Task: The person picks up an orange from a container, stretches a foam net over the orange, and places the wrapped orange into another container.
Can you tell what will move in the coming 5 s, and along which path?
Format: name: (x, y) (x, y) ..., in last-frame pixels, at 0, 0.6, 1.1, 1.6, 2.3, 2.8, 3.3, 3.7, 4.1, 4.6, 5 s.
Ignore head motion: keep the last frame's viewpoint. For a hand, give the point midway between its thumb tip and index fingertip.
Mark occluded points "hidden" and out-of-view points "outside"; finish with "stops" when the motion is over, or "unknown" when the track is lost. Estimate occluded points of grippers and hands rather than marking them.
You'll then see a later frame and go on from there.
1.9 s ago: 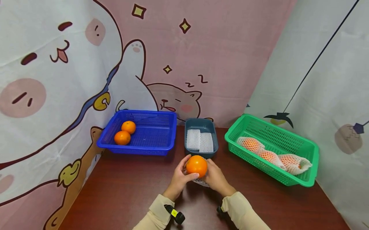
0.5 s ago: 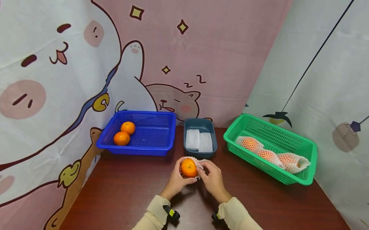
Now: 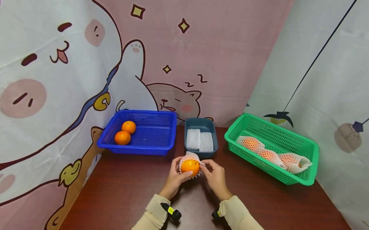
orange: (190, 167) (187, 162) (189, 166) (202, 182) (204, 180) (204, 182) (205, 183) (206, 182) (208, 181) (222, 155) (244, 131)
white foam net: (191, 160) (189, 161) (191, 167) (200, 183) (202, 180) (201, 182) (202, 183) (203, 182) (205, 181) (220, 155) (241, 130)
left hand: (192, 165) (189, 162) (194, 166) (202, 178) (203, 178) (192, 167) (180, 158) (174, 152) stops
right hand: (204, 164) (195, 175) (201, 172) (207, 176) (205, 179) (205, 180) (205, 182) (206, 182) (208, 180) (224, 154) (245, 130)

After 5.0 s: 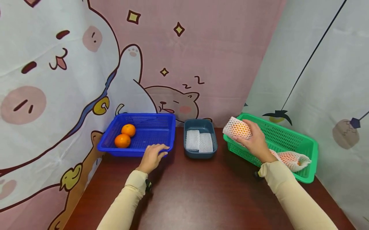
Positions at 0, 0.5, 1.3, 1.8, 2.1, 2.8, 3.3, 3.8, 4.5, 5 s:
orange: (241, 130) (265, 124) (277, 140) (273, 145) stops
white foam net: (238, 130) (262, 123) (275, 140) (272, 144) (277, 145) stops
left hand: (172, 151) (172, 151) (172, 151) (172, 151) (172, 151) (172, 151) (172, 151) (172, 151) (168, 146) (143, 136)
right hand: (243, 129) (268, 122) (283, 138) (277, 141) (275, 132) (242, 138) (241, 147) stops

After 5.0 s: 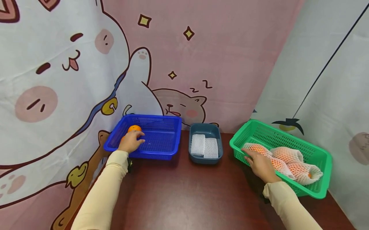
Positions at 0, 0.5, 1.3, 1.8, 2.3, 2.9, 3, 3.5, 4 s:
orange: (130, 140) (132, 139) (134, 143) (136, 143) (138, 135) (161, 136) (165, 139) (189, 167) (194, 178)
left hand: (148, 138) (137, 140) (137, 141) (140, 142) (144, 134) (167, 136) (172, 140) (195, 167) (201, 179)

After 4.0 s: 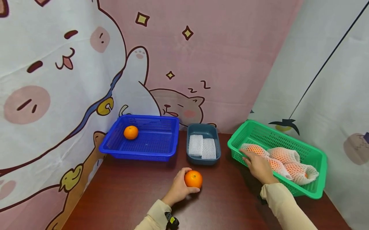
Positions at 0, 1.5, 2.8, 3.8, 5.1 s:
white foam net: (195, 144) (195, 144) (195, 144) (195, 145) (204, 137)
left hand: (199, 180) (175, 154) (173, 156) (173, 156) (178, 152)
right hand: (245, 155) (245, 155) (216, 138) (201, 153) (214, 133)

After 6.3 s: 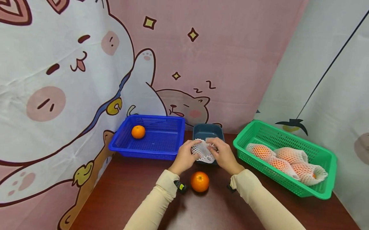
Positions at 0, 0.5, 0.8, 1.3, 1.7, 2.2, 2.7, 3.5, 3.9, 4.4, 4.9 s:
orange: (200, 181) (200, 181) (200, 181) (200, 181) (201, 181) (197, 173) (196, 155) (200, 158) (199, 160) (197, 160) (200, 157)
white foam net: (202, 151) (204, 157) (203, 156) (211, 156) (211, 158) (211, 159) (210, 161) (207, 165) (209, 162) (203, 158) (206, 155)
left hand: (205, 148) (207, 155) (207, 155) (207, 164) (209, 180) (205, 173) (201, 154) (204, 158) (201, 158) (203, 160) (201, 156)
right hand: (210, 146) (208, 154) (211, 153) (215, 154) (215, 155) (214, 157) (211, 159) (208, 156) (213, 154) (208, 157) (212, 153)

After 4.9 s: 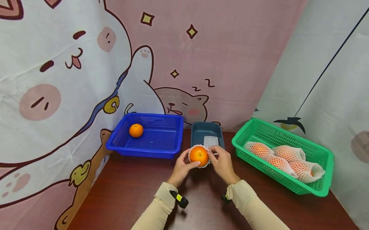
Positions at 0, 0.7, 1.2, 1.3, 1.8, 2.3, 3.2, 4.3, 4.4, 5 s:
orange: (199, 156) (195, 154) (195, 155) (196, 155) (193, 151) (197, 151) (205, 169) (207, 168) stops
white foam net: (205, 154) (197, 150) (195, 150) (195, 150) (193, 151) (196, 151) (202, 170) (205, 168) stops
left hand: (200, 155) (198, 153) (200, 154) (200, 154) (196, 152) (197, 152) (203, 166) (185, 151) (182, 150) (179, 153)
right hand: (211, 152) (207, 157) (208, 154) (208, 154) (201, 162) (204, 161) (210, 157) (210, 166) stops

